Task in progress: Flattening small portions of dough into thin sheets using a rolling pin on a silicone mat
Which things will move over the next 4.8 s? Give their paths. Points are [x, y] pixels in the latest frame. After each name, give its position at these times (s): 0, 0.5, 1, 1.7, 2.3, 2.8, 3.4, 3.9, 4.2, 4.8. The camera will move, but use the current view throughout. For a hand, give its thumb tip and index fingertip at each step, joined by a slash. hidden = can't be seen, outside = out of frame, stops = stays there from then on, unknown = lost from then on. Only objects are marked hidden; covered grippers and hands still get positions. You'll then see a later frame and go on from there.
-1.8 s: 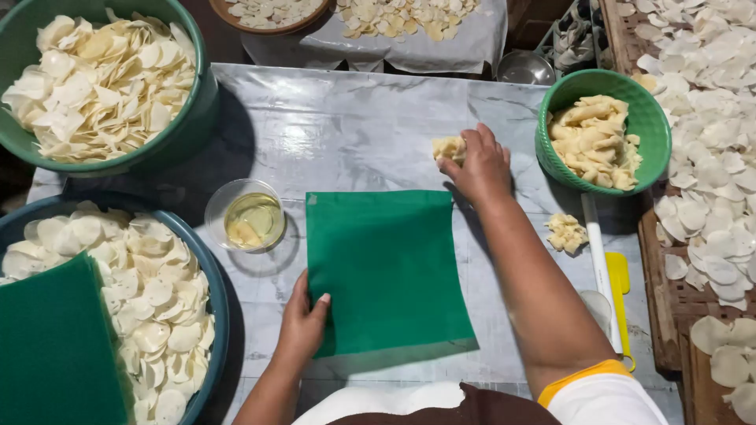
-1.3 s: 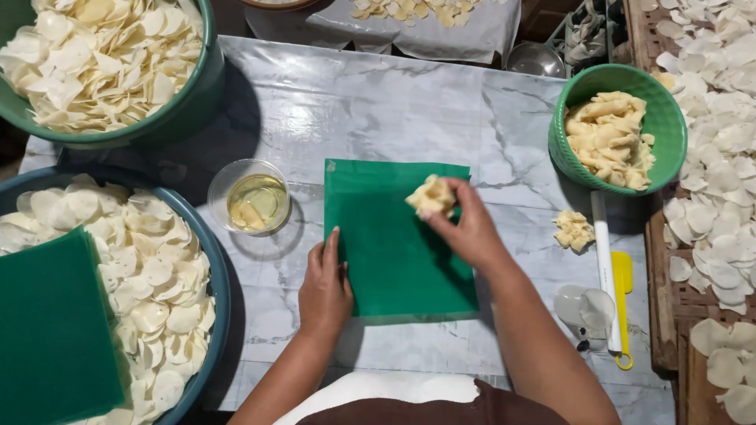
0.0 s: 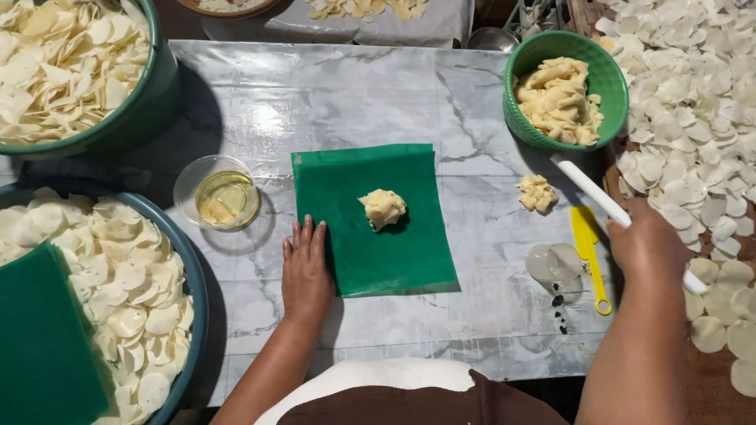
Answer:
white rolling pin: [628, 224] [415, 199] [410, 203] [403, 205] [402, 190] [414, 193] [406, 185] [406, 192] [415, 193] [408, 189]
left hand: [315, 258]/[321, 225] [329, 252]/[319, 208] [358, 197]/[357, 185] [365, 179]/[352, 157] [363, 160]/[345, 138] [361, 166]/[334, 134] [375, 155]/[363, 127] [371, 186]/[358, 151] [368, 169]/[357, 139] [374, 166]/[358, 131]
right hand: [615, 223]/[622, 215] [416, 212]/[406, 191] [414, 209]/[412, 196] [406, 187]/[416, 189] [405, 168]/[412, 174] [414, 175]/[425, 175] [418, 165]/[427, 169] [407, 199]/[428, 161] [425, 205]/[422, 180] [413, 195]/[436, 160]

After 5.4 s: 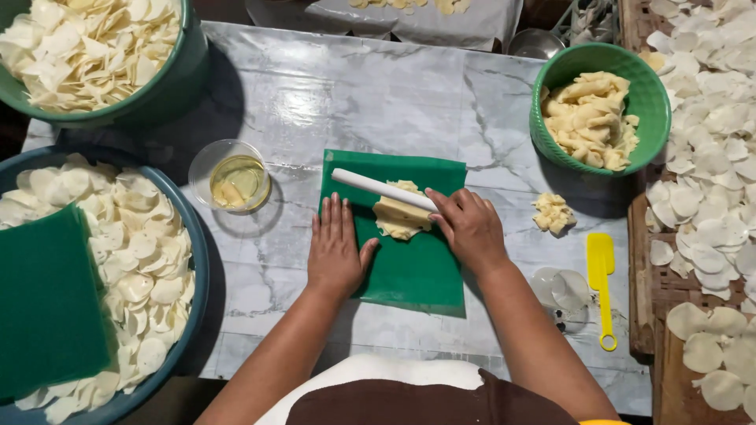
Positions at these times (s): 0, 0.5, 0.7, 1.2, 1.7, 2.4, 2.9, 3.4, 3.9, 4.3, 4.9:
left hand: [381, 242]/[346, 203] [381, 176]/[375, 149] [378, 172]/[371, 146] [378, 159]/[368, 129] [379, 146]/[368, 113] [379, 157]/[364, 124] [373, 171]/[359, 139] [374, 174]/[359, 140] [374, 177]/[356, 140] [377, 164]/[363, 133] [370, 197]/[357, 162]
right hand: [431, 217]/[429, 194] [450, 212]/[438, 196] [443, 204]/[436, 186] [435, 179]/[451, 191] [427, 166]/[456, 140] [419, 190]/[450, 175] [437, 195]/[454, 203] [429, 202]/[450, 171] [427, 203]/[453, 168] [430, 180]/[446, 147] [426, 210]/[446, 176]

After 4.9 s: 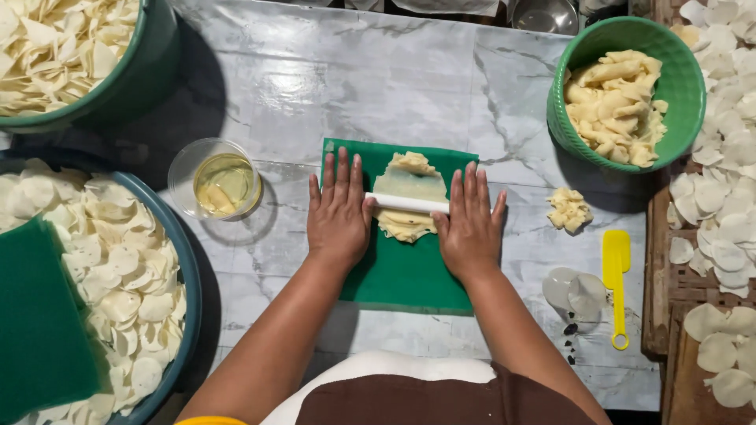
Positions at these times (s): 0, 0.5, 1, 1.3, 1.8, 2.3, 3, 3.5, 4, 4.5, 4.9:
white rolling pin: [404, 203] [406, 183] [411, 170] [409, 159] [411, 159] [410, 189] [407, 215] [405, 213] stops
left hand: [372, 198]/[357, 159] [378, 160]/[368, 125] [378, 158]/[369, 119] [383, 131]/[368, 97] [384, 129]/[369, 96] [376, 176]/[356, 147] [369, 203]/[357, 165] [371, 198]/[360, 162] [369, 208]/[360, 182] [372, 183]/[355, 146] [372, 185]/[356, 152]
right hand: [434, 210]/[456, 173] [442, 199]/[450, 186] [438, 191]/[449, 155] [429, 151]/[457, 115] [431, 151]/[458, 119] [446, 196]/[457, 169] [437, 222]/[462, 187] [437, 229]/[440, 211] [444, 229]/[438, 211] [431, 209]/[454, 173] [427, 210]/[447, 170]

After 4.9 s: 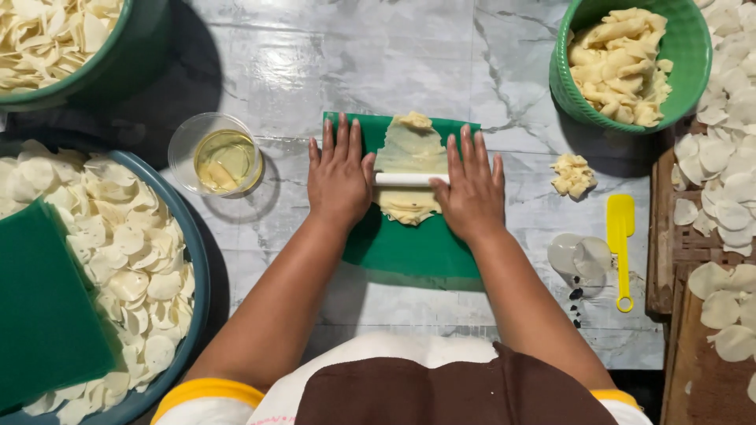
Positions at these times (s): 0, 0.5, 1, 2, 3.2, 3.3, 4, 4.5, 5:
white rolling pin: [410, 179] [411, 197] [410, 211] [411, 237] [413, 233] [413, 232] [414, 234] [414, 231] [417, 222]
left hand: [374, 157]/[356, 123] [372, 178]/[362, 142] [372, 204]/[361, 166] [375, 222]/[358, 181] [371, 226]/[368, 186] [371, 225]/[367, 185] [370, 223]/[364, 182] [369, 220]/[363, 180] [371, 196]/[369, 151]
right hand: [430, 181]/[450, 138] [452, 211]/[447, 190] [432, 233]/[449, 194] [432, 238]/[446, 199] [417, 215]/[418, 211] [416, 215]/[420, 211] [473, 247]/[476, 248] [546, 366]/[542, 365] [532, 385]/[522, 377]

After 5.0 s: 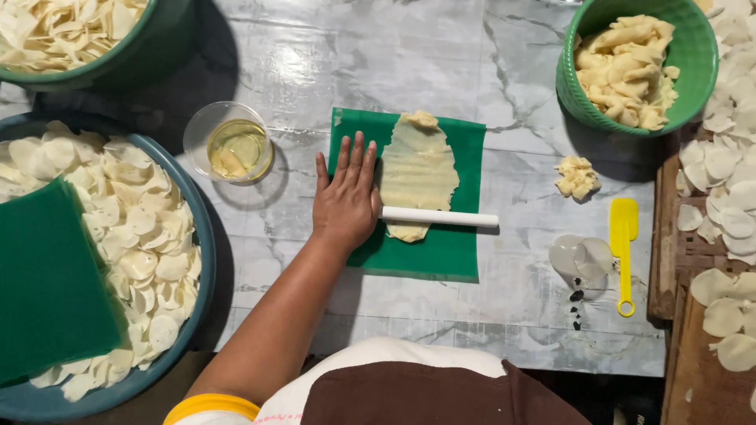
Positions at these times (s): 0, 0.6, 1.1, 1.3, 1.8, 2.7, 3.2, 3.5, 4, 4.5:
white rolling pin: [419, 216] [416, 188] [415, 212] [414, 236] [409, 260] [409, 230] [412, 202] [410, 228] [410, 259] [411, 266]
left hand: [376, 189]/[375, 145] [372, 134]/[353, 97] [379, 156]/[355, 118] [380, 207]/[360, 165] [363, 253]/[367, 240] [374, 224]/[369, 187] [378, 166]/[364, 127] [371, 214]/[355, 181] [373, 247]/[358, 208] [354, 266]/[363, 251]
right hand: [528, 384]/[519, 376] [433, 165]/[456, 130] [437, 176]/[459, 140] [430, 232]/[447, 193] [449, 274]/[442, 257] [427, 243]/[446, 202] [431, 183]/[452, 145] [435, 226]/[455, 191] [428, 261]/[452, 222] [490, 252]/[491, 250]

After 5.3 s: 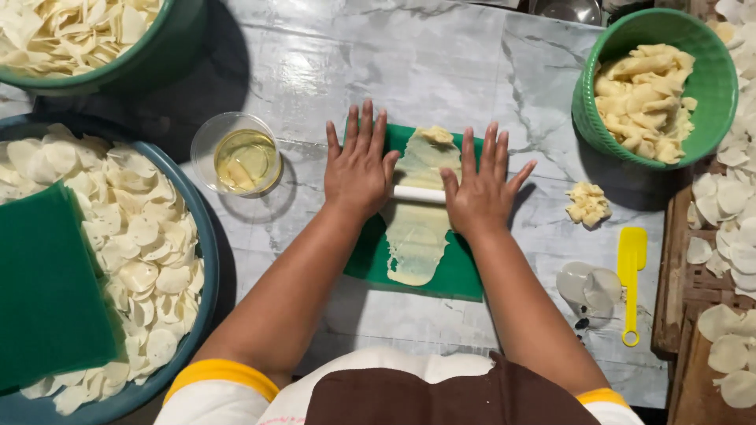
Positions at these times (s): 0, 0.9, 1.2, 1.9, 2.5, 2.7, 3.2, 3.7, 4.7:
white rolling pin: [422, 195] [423, 121] [416, 148] [430, 161] [426, 191] [423, 200] [424, 222] [422, 268] [403, 244]
small crumbly dough lump: [587, 204] [587, 204] [587, 204] [587, 204] [587, 204] [587, 204] [587, 204] [587, 204] [510, 218]
left hand: [398, 150]/[382, 112] [378, 226]/[353, 189] [383, 229]/[354, 190] [391, 141]/[375, 128] [389, 139]/[373, 99] [393, 154]/[378, 114] [390, 171]/[373, 130] [368, 267]/[376, 240] [337, 270]/[343, 256]
right hand: [443, 168]/[468, 129] [404, 98]/[438, 53] [397, 152]/[432, 108] [474, 113]/[498, 86] [465, 151]/[494, 122] [453, 166]/[474, 132] [457, 188]/[472, 154] [464, 286]/[480, 253] [495, 223]/[518, 209]

